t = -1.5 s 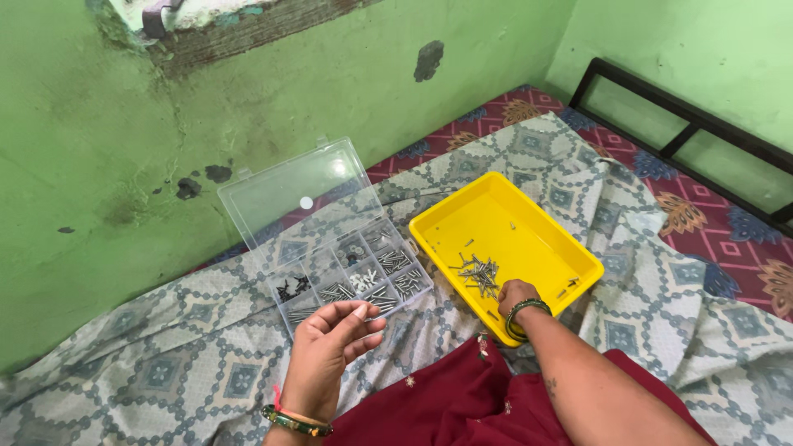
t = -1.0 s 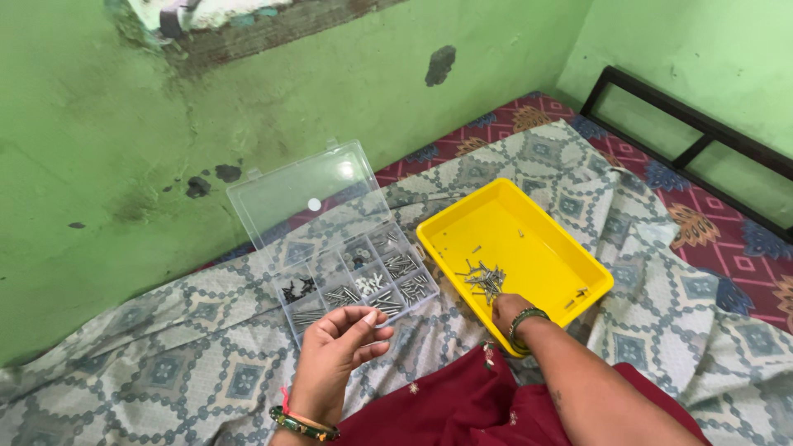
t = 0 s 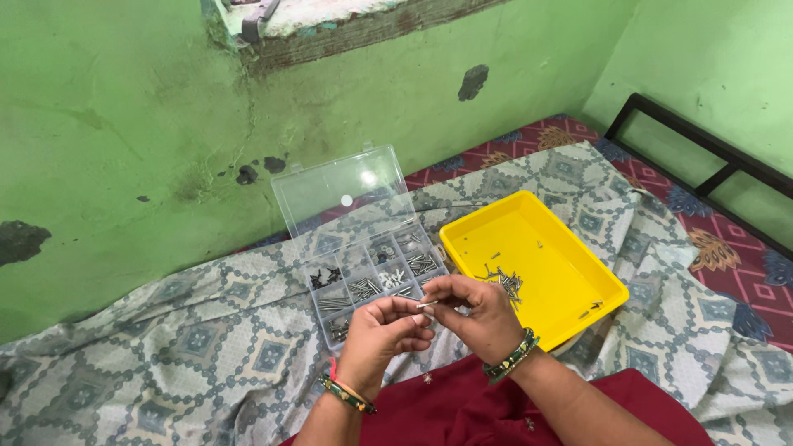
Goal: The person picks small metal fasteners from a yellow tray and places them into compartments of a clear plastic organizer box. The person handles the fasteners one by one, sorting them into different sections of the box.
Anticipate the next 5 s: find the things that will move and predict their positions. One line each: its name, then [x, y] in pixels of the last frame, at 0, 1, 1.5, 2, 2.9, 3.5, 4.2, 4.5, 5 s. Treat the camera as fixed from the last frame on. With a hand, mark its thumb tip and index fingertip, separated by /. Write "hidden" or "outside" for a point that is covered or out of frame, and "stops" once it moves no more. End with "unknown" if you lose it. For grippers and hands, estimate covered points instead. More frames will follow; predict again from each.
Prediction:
left hand: [417, 316]/[421, 311] [417, 311]/[421, 304] [420, 317]/[424, 304] [418, 309]/[422, 304] [405, 313]/[406, 310] [369, 289]/[374, 289] [378, 292]/[385, 294] stops
right hand: [432, 309]/[428, 291] [432, 312]/[425, 289] [434, 312]/[426, 290] [433, 311]/[428, 289] [427, 320]/[423, 318] [438, 247]/[437, 244] [524, 297]/[533, 281] [504, 310]/[500, 283] [523, 285]/[524, 284]

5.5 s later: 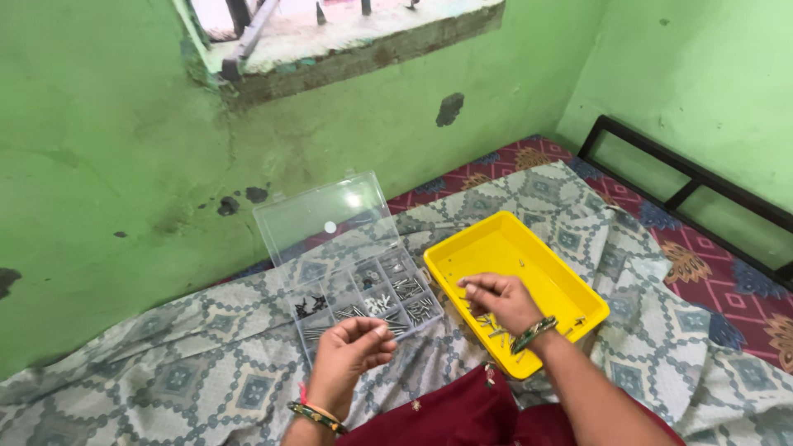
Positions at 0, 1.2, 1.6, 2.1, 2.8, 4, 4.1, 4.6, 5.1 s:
small silver screw: [462, 286] [410, 338] [413, 337] [413, 337] [407, 349] hidden hidden hidden hidden
left hand: [379, 328]/[384, 326] [404, 343]/[408, 334] [407, 343]/[409, 333] [407, 343]/[408, 333] [399, 343]/[405, 347] [371, 327]/[377, 336] [371, 328]/[377, 337] [384, 338]/[389, 345] [383, 332]/[389, 341]
right hand: [469, 289]/[459, 285] [417, 343]/[409, 329] [417, 341]/[409, 324] [417, 341]/[409, 325] [413, 359]/[402, 342] [426, 265]/[427, 247] [446, 273]/[444, 259] [521, 369]/[509, 364] [516, 303]/[511, 298]

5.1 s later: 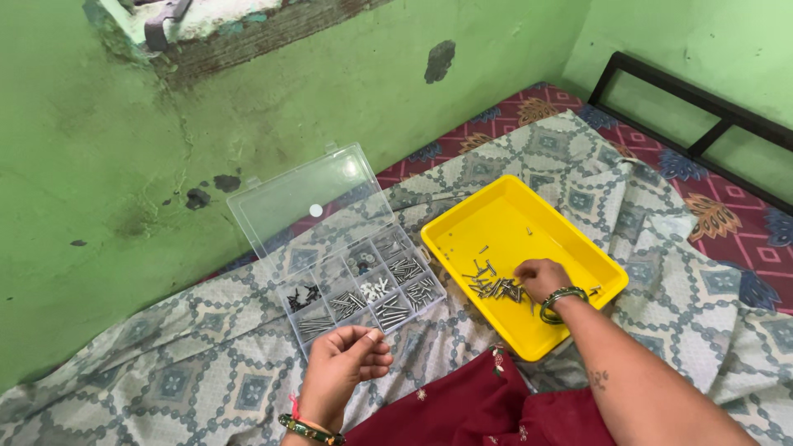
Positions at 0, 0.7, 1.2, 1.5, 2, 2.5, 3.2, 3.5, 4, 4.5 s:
small silver screw: hidden hidden hidden hidden [514, 260] [387, 347] [382, 359] [386, 359] [386, 369] [392, 352]
left hand: [373, 332]/[380, 340] [376, 333]/[384, 339] [375, 332]/[382, 337] [376, 331]/[385, 339] [368, 351]/[380, 356] [367, 354]/[378, 349] [368, 346]/[384, 365] [374, 347]/[388, 372] [377, 347]/[395, 371] [381, 352]/[393, 354]
right hand: [524, 278]/[518, 273] [531, 246]/[539, 229] [486, 268]/[474, 257] [516, 270]/[509, 270] [515, 257]/[513, 255] [406, 351]/[400, 342] [391, 368]/[385, 358] [391, 374]/[383, 364] [392, 376]/[386, 370] [402, 362]/[397, 350]

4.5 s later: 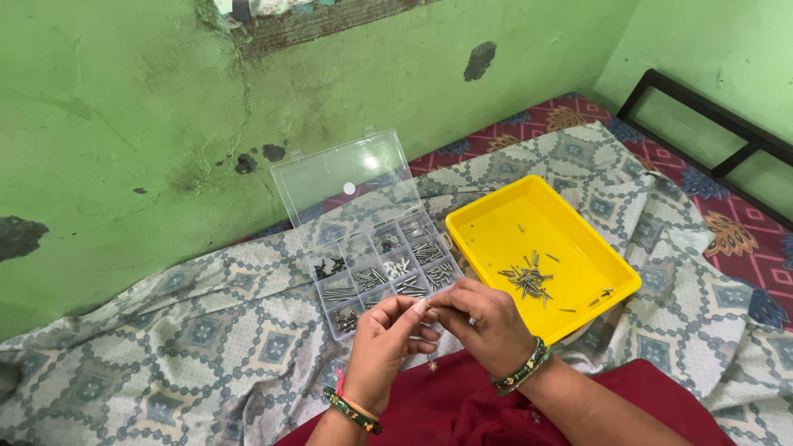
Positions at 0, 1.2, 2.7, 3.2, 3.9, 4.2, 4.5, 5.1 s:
small silver screw: hidden hidden hidden [532, 255] [448, 279] [419, 302] [423, 304] [426, 300]
left hand: [418, 306]/[427, 310] [375, 290]/[381, 291] [386, 294]/[394, 298] [390, 296]/[397, 299] [407, 305]/[412, 304] [412, 309]/[413, 302] [417, 314]/[420, 301] [415, 308]/[421, 305]
right hand: [437, 315]/[434, 303] [439, 326]/[435, 321] [532, 292]/[533, 285] [536, 258]/[535, 257] [460, 276]/[453, 273] [433, 302]/[425, 298] [436, 308]/[428, 302] [439, 306]/[438, 299]

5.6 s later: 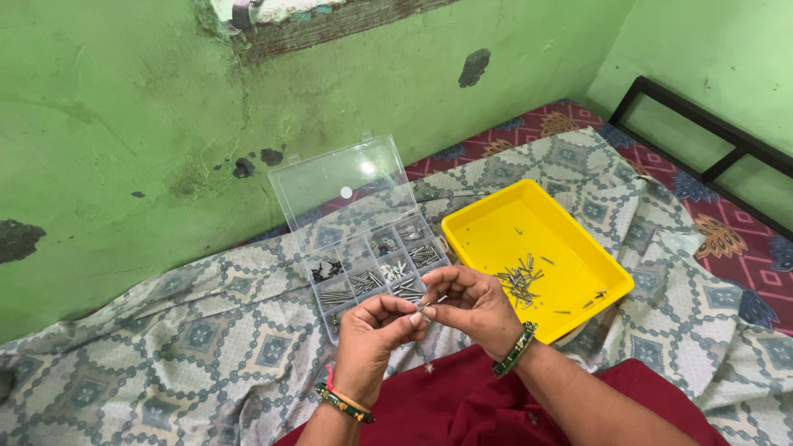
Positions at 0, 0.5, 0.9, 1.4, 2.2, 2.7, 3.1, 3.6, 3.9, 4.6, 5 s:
small silver screw: [431, 304] [419, 320] [418, 320] hidden hidden hidden hidden hidden hidden hidden hidden
left hand: [414, 315]/[414, 310] [413, 322]/[416, 321] [412, 320]/[411, 326] [370, 293]/[375, 297] [367, 296]/[372, 299] [378, 300]/[384, 305] [382, 300]/[388, 304] [379, 298]/[385, 303] [373, 299]/[380, 303] [378, 299]/[384, 304] [380, 298]/[386, 303]
right hand: [432, 312]/[426, 281] [429, 323]/[421, 318] [426, 321]/[421, 318] [438, 321]/[435, 316] [537, 300]/[530, 298] [537, 287]/[528, 270] [550, 279]/[545, 252] [534, 300]/[530, 283] [536, 310]/[533, 291] [524, 309]/[525, 304] [527, 287]/[529, 286]

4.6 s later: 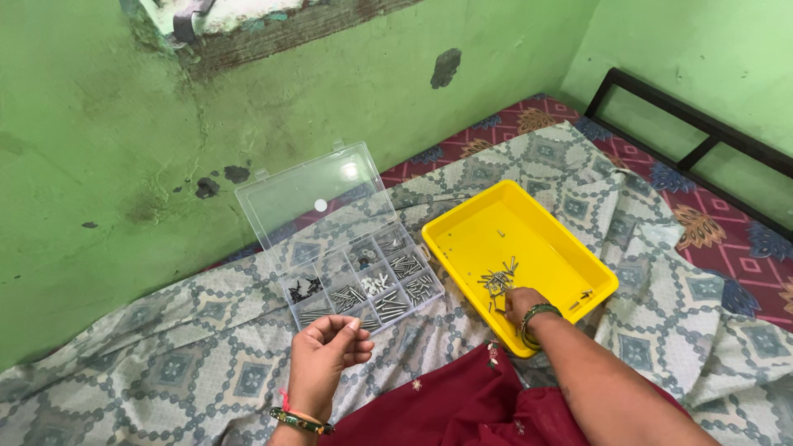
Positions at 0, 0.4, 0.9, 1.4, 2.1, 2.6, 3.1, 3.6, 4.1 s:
small silver screw: hidden [505, 282] [420, 328] [394, 332] [400, 328] [398, 328] [396, 333] [401, 337] [390, 347]
left hand: [353, 321]/[360, 325] [355, 320]/[362, 325] [377, 328]/[382, 325] [384, 334]/[392, 329] [387, 338]/[390, 331] [383, 338]/[386, 330] [388, 342]/[392, 330] [394, 343]/[396, 336] [386, 342]/[386, 347]
right hand: [509, 315]/[510, 309] [510, 293]/[512, 291] [427, 328]/[427, 324] [404, 336]/[397, 327] [408, 329]/[401, 309] [406, 334]/[398, 311] [403, 338]/[397, 319] [399, 343]/[390, 328] [398, 342]/[391, 342]

